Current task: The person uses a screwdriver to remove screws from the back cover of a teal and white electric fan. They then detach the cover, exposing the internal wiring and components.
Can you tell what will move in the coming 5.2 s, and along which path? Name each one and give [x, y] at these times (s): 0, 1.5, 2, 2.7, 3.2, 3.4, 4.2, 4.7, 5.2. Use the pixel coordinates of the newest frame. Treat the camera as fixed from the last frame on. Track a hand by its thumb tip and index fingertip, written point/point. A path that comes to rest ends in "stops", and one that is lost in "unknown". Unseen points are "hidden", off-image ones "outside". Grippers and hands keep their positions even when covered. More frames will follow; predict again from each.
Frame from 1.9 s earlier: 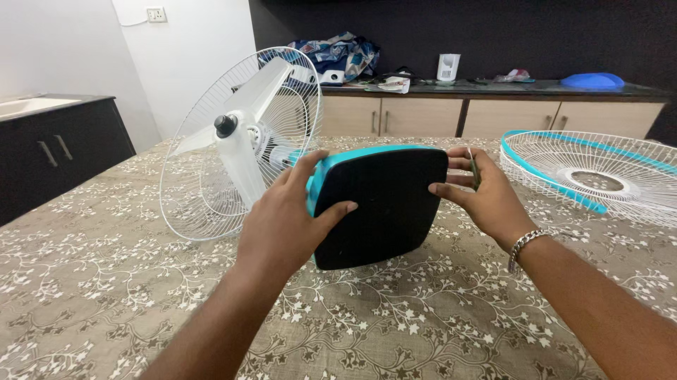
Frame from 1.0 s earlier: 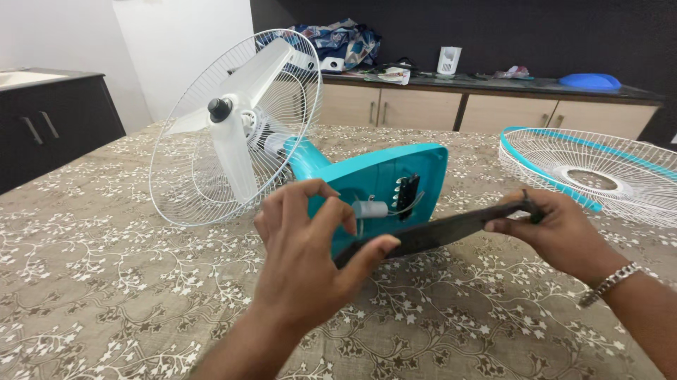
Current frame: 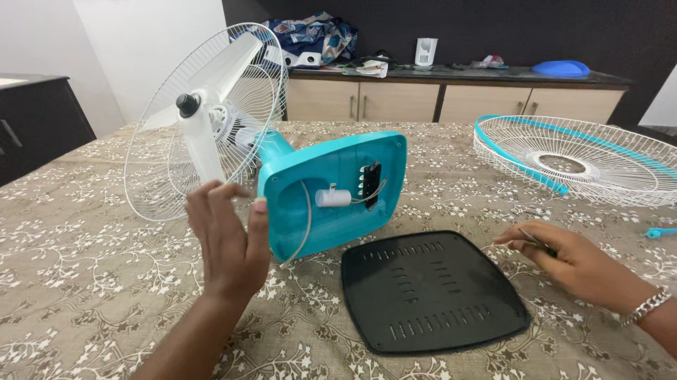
green screwdriver: [540, 244] [536, 276] stops
left hand: [263, 202]/[246, 190] [407, 248]/[401, 229] [407, 243]/[397, 226] [404, 240]/[394, 223] [403, 238]/[394, 222] [404, 238]/[395, 223] [403, 237]/[395, 226] [402, 236]/[395, 228] [404, 237]/[397, 235]
right hand: [514, 251]/[495, 238] [504, 222]/[501, 214] [504, 223]/[500, 218] [509, 230]/[504, 225] [514, 236]/[514, 229] [510, 233]/[508, 228] [471, 242]/[467, 238] [506, 211]/[506, 209] [512, 229]/[516, 227]

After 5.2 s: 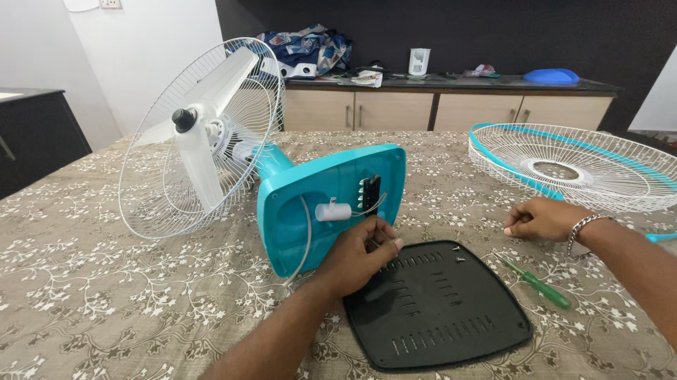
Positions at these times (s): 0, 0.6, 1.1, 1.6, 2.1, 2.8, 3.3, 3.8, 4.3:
black vented base cover: [436, 305] [436, 305] [436, 305] [436, 305] [435, 304] [439, 309] [483, 296] [502, 209] [112, 146]
left hand: [400, 243]/[393, 242] [400, 243]/[392, 244] [399, 243]/[392, 243] [401, 243]/[393, 244] [392, 257]/[389, 244] [368, 269]/[365, 269] [411, 242]/[416, 259] [387, 146]/[394, 174] [40, 120]/[59, 153]
right hand: [508, 232]/[511, 230] [508, 223]/[507, 218] [484, 226]/[490, 230] [455, 260]/[446, 241] [488, 271]/[493, 249] [501, 273]/[509, 279] [527, 229]/[533, 241] [554, 192]/[550, 202] [490, 204]/[488, 223]

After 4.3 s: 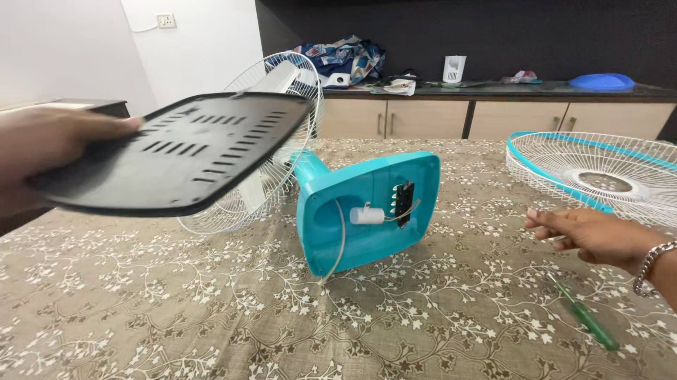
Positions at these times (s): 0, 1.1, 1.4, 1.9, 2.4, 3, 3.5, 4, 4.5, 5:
teal and white table fan: [312, 172] [312, 172] [312, 172] [316, 167] [326, 171] [308, 172] [310, 173] [309, 174] stops
black vented base cover: [190, 148] [104, 305] stops
green screwdriver: [584, 315] [584, 315] [604, 325] [541, 242] [422, 253] [391, 252] [390, 248] [392, 251] [399, 241] [395, 246]
left hand: [131, 126]/[143, 154] [85, 259]/[56, 262] [277, 232]/[252, 210] [317, 244]/[312, 198] [345, 222]/[338, 184] [361, 216]/[355, 210] [363, 208]/[354, 204] [360, 208]/[350, 204] [357, 211]/[358, 198] [356, 219]/[366, 203]
right hand: [535, 210]/[534, 231] [557, 289]/[587, 290] [579, 317]/[613, 314] [534, 239]/[529, 250] [424, 233]/[403, 250] [392, 230]/[372, 243] [395, 228]/[366, 234] [394, 231]/[368, 238] [397, 224]/[371, 229] [391, 226]/[374, 237]

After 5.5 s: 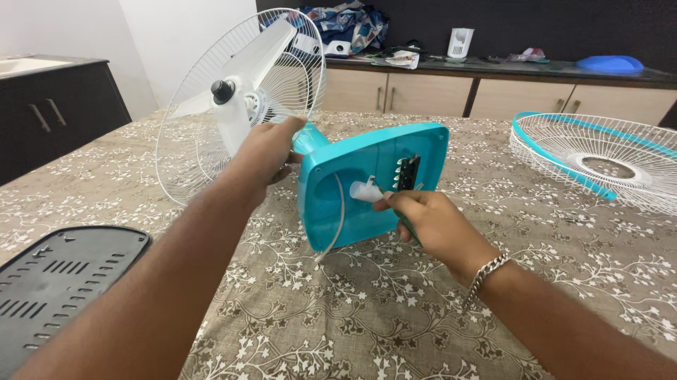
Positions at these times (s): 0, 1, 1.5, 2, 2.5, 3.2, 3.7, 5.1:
teal and white table fan: [310, 141] [312, 139] [327, 135] [321, 131] stops
green screwdriver: [402, 218] [398, 223] [393, 224] [384, 220] [374, 226] [393, 216] [381, 221] [376, 216]
left hand: [302, 112]/[301, 135] [294, 145]/[302, 124] [308, 144]/[310, 130] [357, 199]/[375, 167] [348, 196]/[370, 172] [362, 191]/[368, 177] stops
right hand: [394, 197]/[375, 213] [391, 200]/[371, 217] [386, 194]/[363, 211] [389, 201]/[361, 207] [370, 207]/[366, 212] [387, 195]/[360, 202] [385, 201]/[368, 211] [380, 195]/[366, 198]

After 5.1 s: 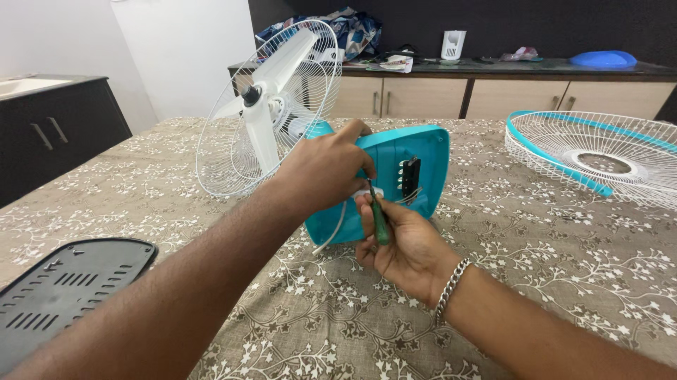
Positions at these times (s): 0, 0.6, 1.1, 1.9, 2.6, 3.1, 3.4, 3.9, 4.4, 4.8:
green screwdriver: [378, 216] [387, 216] [390, 210] [389, 218] [381, 216] [393, 220] [390, 217] [377, 216] [403, 237] [395, 204]
right hand: [381, 195]/[367, 199] [381, 192]/[372, 200] [394, 201]/[370, 202] [378, 199]/[367, 207] [372, 197]/[368, 206] [384, 197]/[368, 200] [377, 193]/[368, 199] [377, 192]/[368, 199] [382, 202]/[382, 205] [366, 209]/[394, 185]

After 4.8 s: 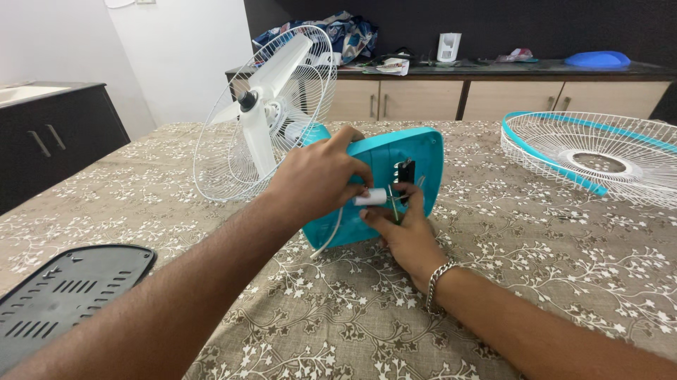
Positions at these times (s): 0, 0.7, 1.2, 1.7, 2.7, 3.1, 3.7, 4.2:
green screwdriver: [395, 208] [399, 207] [401, 208] [402, 204] [441, 211] [440, 202] [453, 189] [445, 189]
white cylindrical capacitor: [371, 196] [381, 209] [379, 213] [380, 212] [373, 250] stops
left hand: [364, 199]/[364, 187] [369, 206]/[366, 196] [106, 253]/[98, 252] [133, 273]/[144, 260] [389, 179]/[406, 159] [407, 173]/[415, 161] stops
right hand: [366, 213]/[393, 189] [370, 212]/[374, 205] [372, 210]/[374, 212] [375, 208]/[376, 211] [431, 199]/[413, 188] [439, 181]/[416, 182] [455, 171]/[429, 177] [447, 178]/[414, 175]

